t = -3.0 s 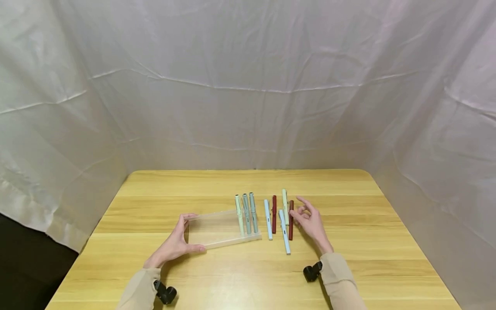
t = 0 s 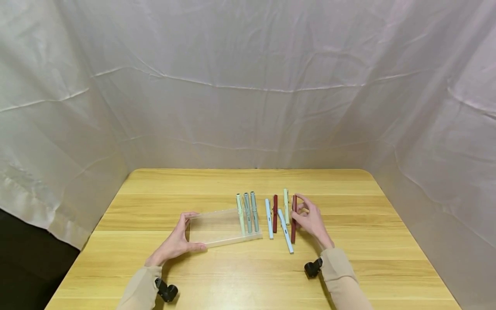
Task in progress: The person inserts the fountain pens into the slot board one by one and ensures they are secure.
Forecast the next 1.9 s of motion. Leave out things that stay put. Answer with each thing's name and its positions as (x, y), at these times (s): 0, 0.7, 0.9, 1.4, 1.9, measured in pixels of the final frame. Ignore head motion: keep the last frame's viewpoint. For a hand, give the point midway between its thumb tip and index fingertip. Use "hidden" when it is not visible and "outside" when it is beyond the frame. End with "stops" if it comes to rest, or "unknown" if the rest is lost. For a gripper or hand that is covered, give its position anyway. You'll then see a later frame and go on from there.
dark red fountain pen: (294, 219) (288, 214) (286, 213) (279, 211) (270, 210)
right hand: (295, 204) (290, 200) (288, 199) (281, 197) (272, 197)

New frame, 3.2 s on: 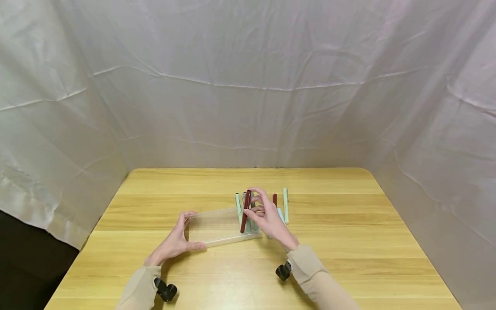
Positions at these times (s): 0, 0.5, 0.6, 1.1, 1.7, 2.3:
dark red fountain pen: (246, 212) (240, 213) (238, 213) (235, 216) stops
right hand: (247, 200) (241, 202) (239, 203) (235, 207) stops

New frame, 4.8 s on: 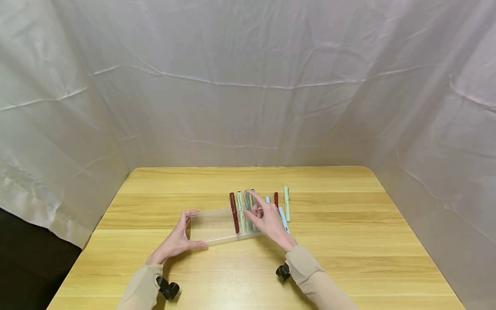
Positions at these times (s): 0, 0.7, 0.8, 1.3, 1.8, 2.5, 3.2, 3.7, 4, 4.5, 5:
pale green fountain pen: (288, 204) (288, 204) (288, 204) (288, 204) (288, 204) (292, 214) (294, 217) (295, 219) (295, 219) (296, 218) (294, 213)
right hand: (246, 202) (270, 201) (274, 201) (284, 202) (289, 201) (295, 210) (295, 204) (295, 207) (295, 208) (296, 208) (294, 202)

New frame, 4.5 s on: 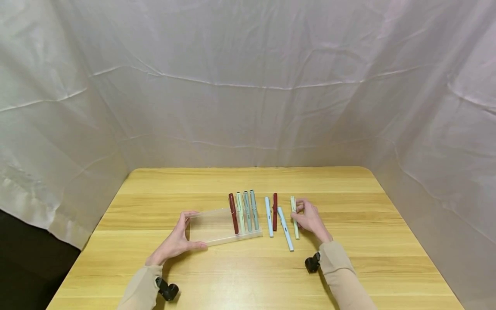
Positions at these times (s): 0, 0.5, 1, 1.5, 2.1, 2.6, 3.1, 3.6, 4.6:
pale green fountain pen: (295, 218) (293, 214) (291, 211) (285, 208) (276, 206) (265, 208) (258, 208) (249, 208) (234, 210)
right hand: (295, 208) (293, 202) (290, 200) (284, 196) (275, 198) (266, 200) (259, 201) (250, 201) (236, 204)

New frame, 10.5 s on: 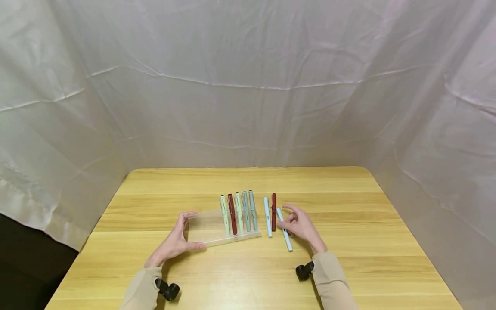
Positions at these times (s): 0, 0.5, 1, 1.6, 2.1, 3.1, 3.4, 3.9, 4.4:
light blue fountain pen: (284, 230) (284, 230) (284, 229) (285, 230) (285, 229) (275, 219) (272, 215) (264, 212) (253, 212)
right hand: (283, 214) (280, 214) (281, 214) (284, 214) (284, 212) (278, 202) (275, 200) (267, 198) (256, 198)

